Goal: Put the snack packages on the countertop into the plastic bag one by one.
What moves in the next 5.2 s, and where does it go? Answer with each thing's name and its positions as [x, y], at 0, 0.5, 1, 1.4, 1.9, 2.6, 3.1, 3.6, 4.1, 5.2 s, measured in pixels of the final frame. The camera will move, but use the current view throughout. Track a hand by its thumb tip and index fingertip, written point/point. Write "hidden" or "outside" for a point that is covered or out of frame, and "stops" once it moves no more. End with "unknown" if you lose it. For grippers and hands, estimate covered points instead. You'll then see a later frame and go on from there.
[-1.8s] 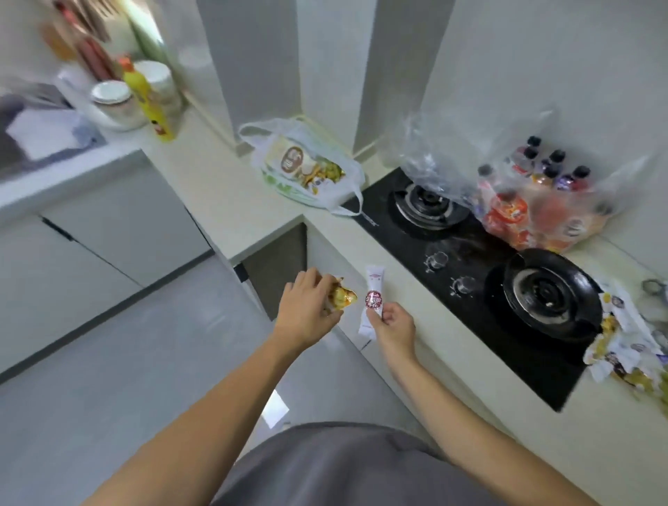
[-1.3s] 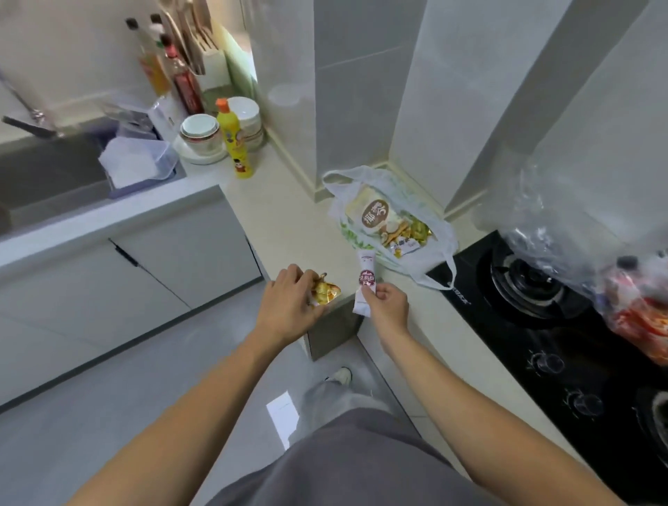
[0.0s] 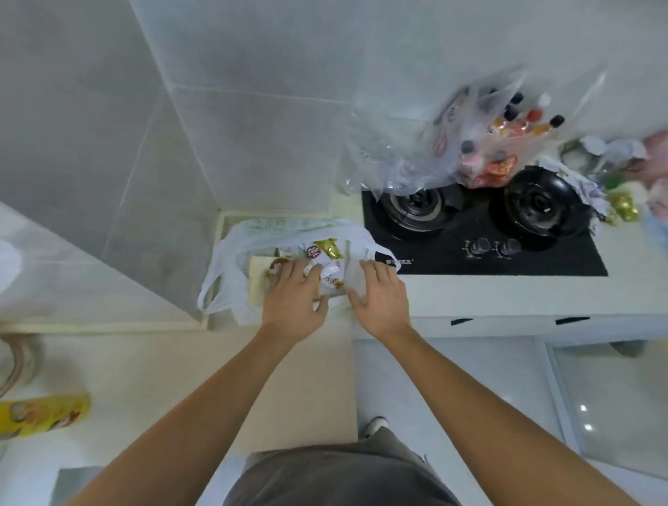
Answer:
white stick packet with red logo: hidden hidden hidden [586, 195] [586, 195] [592, 209] [598, 229] [602, 224] [588, 226] [317, 324]
gold foil snack packet: [623, 204] [623, 204] [623, 204] [623, 204] [623, 204] [621, 215] [643, 245] [634, 245] [619, 238] [342, 290]
yellow and white snack packet: hidden hidden [604, 215] [604, 215] [596, 221] [585, 229] [600, 251] [607, 252] stops
gold and white snack packet: hidden hidden [608, 209] [608, 209] [608, 209] [616, 223] [636, 248] [627, 252] stops
left hand: [322, 297]/[316, 273] [510, 323]/[503, 286] [655, 329]/[647, 293] [650, 273]/[638, 247] [630, 215]/[626, 196] [615, 230]/[605, 217] [622, 243]/[614, 236] [624, 229]/[616, 222] [620, 242]/[613, 226] [340, 335]/[324, 324]
right hand: [349, 289]/[365, 270] [534, 334]/[551, 308] outside outside [629, 229]/[637, 208] [624, 236]/[618, 222] [649, 258]/[646, 237] [647, 251]/[646, 239] [632, 241]/[634, 225] [348, 298]/[341, 282]

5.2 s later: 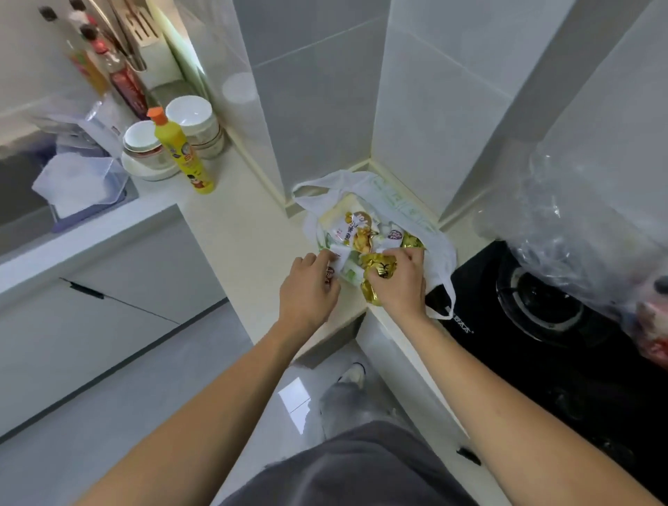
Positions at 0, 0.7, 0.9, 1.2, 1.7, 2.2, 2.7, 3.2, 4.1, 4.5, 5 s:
white stick packet with red logo: [333, 267] [368, 218] [366, 210] [364, 207] [364, 207] hidden hidden hidden hidden hidden hidden
gold foil snack packet: [377, 270] [383, 227] [380, 224] [383, 231] stops
yellow and white snack packet: outside outside outside outside outside outside outside outside outside outside [314, 395]
gold and white snack packet: outside outside outside outside outside outside outside outside outside outside [374, 382]
left hand: [331, 279]/[332, 262] [364, 221]/[370, 204] [354, 219]/[362, 202] [350, 234]/[361, 215] [464, 391]/[494, 358] outside outside outside outside outside [319, 414]/[306, 389]
right hand: [370, 274]/[380, 259] [380, 225]/[388, 221] [374, 221]/[385, 215] [378, 247]/[398, 238] [492, 432]/[528, 428] outside outside outside outside outside [369, 400]/[376, 374]

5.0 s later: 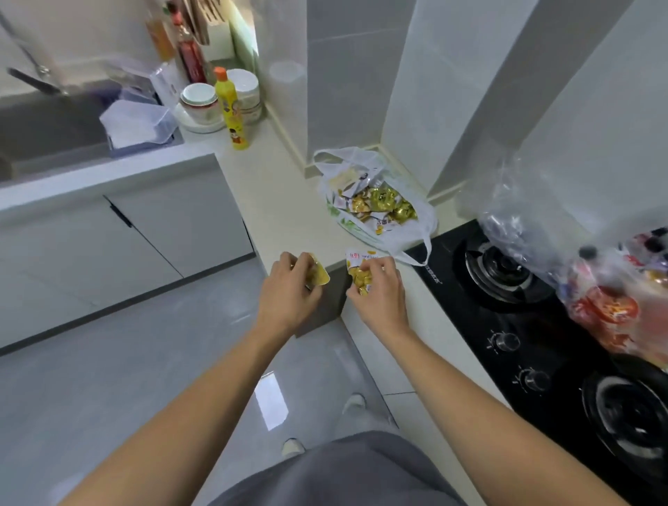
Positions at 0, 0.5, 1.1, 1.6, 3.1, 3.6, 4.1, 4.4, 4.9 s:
yellow and white snack packet: [315, 272] [344, 189] [348, 182] [351, 177] stops
gold and white snack packet: [360, 269] [367, 187] [375, 170] [375, 167] hidden hidden hidden hidden hidden
left hand: [316, 287]/[310, 268] [343, 191]/[339, 182] [367, 179]/[367, 165] [372, 206]/[383, 195] outside outside outside outside outside
right hand: [354, 289]/[362, 271] [364, 202]/[372, 193] [368, 192]/[381, 185] [381, 227]/[400, 225] outside outside outside outside outside

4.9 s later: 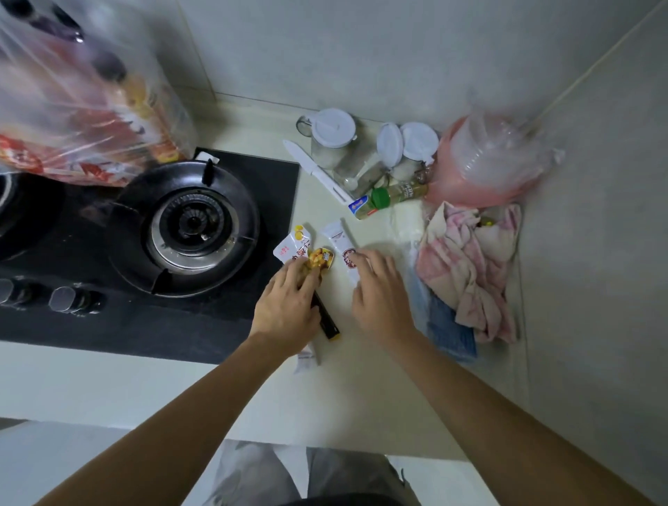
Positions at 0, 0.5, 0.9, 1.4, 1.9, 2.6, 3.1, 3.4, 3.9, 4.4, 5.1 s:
white stick packet with red logo: [306, 355] [306, 355] [306, 355] [294, 346] [277, 350] outside outside outside outside outside outside
small blue-topped snack packet: [361, 207] [366, 220] [374, 299] [358, 333] [345, 352] outside outside outside outside outside outside
yellow and white snack packet: [306, 250] [307, 251] [303, 277] [299, 287] stops
white stick packet with red logo: [345, 250] [350, 263] stops
left hand: [311, 309]/[313, 269] [328, 312]/[321, 257] [317, 345]/[314, 293] [316, 362]/[285, 332] [282, 379]/[266, 354] outside outside outside outside outside outside
right hand: [366, 292]/[354, 260] [360, 253]/[365, 231] [363, 343]/[369, 310] [361, 354]/[355, 328] [338, 368]/[346, 348] outside outside outside outside outside outside

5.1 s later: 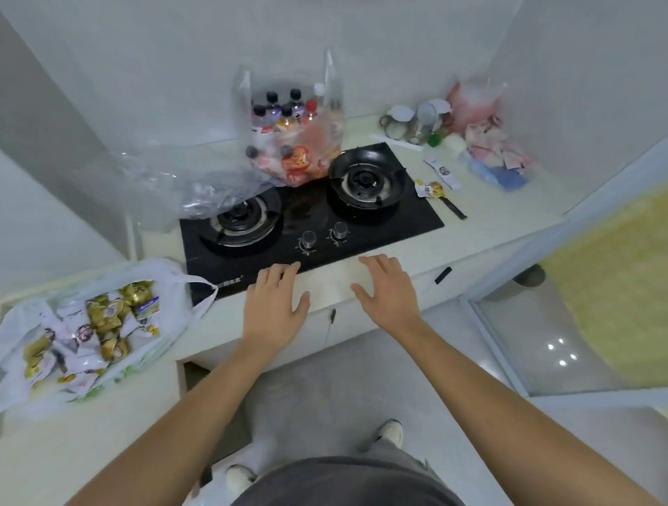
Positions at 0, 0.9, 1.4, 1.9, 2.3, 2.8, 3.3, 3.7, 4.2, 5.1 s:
yellow and white snack packet: [429, 189] [429, 189] [432, 190] [435, 199] [426, 212] [424, 214] [399, 248] [313, 364] [170, 423] [46, 331]
white stick packet with red logo: [444, 172] [444, 172] [440, 170] [455, 183] [446, 188] [443, 201] [407, 219] [318, 313] [184, 352] [118, 295]
black stick packet with gold ends: [453, 208] [453, 208] [453, 208] [453, 208] [446, 200] [446, 200] [413, 218] [321, 322] [180, 367] [115, 310]
left hand: [305, 295]/[294, 267] [441, 216]/[432, 200] [432, 195]/[433, 174] [443, 203]/[433, 187] [437, 217]/[421, 200] [438, 220]/[420, 205] [416, 249]/[393, 242] [332, 360]/[299, 368] [190, 415]/[144, 426] [62, 336]/[30, 334]
right hand: [354, 283]/[363, 259] [471, 220]/[479, 199] [444, 205]/[449, 177] [467, 207]/[466, 192] [450, 208]/[450, 192] [465, 202]/[458, 196] [431, 220]/[431, 211] [342, 315]/[343, 310] [206, 359]/[202, 354] [118, 321]/[109, 308]

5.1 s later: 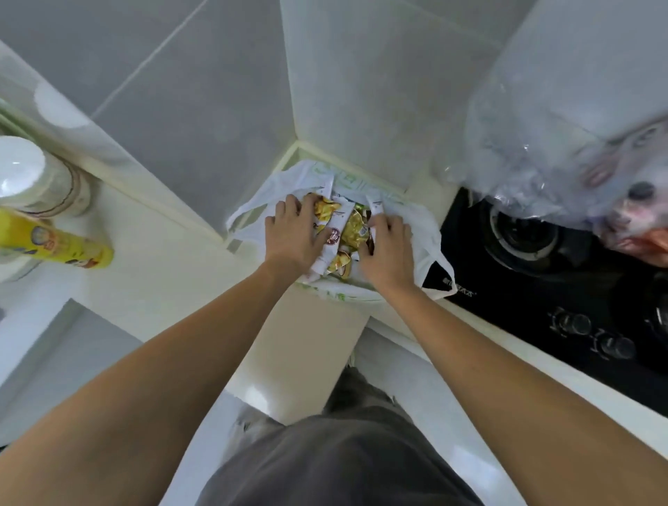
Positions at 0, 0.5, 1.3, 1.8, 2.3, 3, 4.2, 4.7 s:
white plastic bag with green print: [339, 232] [339, 232] [346, 236] [337, 243] [330, 230] [478, 346] outside outside
yellow and white snack packet: [323, 213] [305, 227] [305, 227] hidden hidden hidden hidden hidden
left hand: [329, 228]/[311, 203] [277, 240]/[266, 214] [261, 232]/[266, 205] [288, 169]/[290, 160] outside unknown
right hand: [366, 248]/[370, 230] [362, 254]/[378, 228] [417, 253]/[422, 267] [406, 171]/[410, 195] outside/[476, 25] unknown

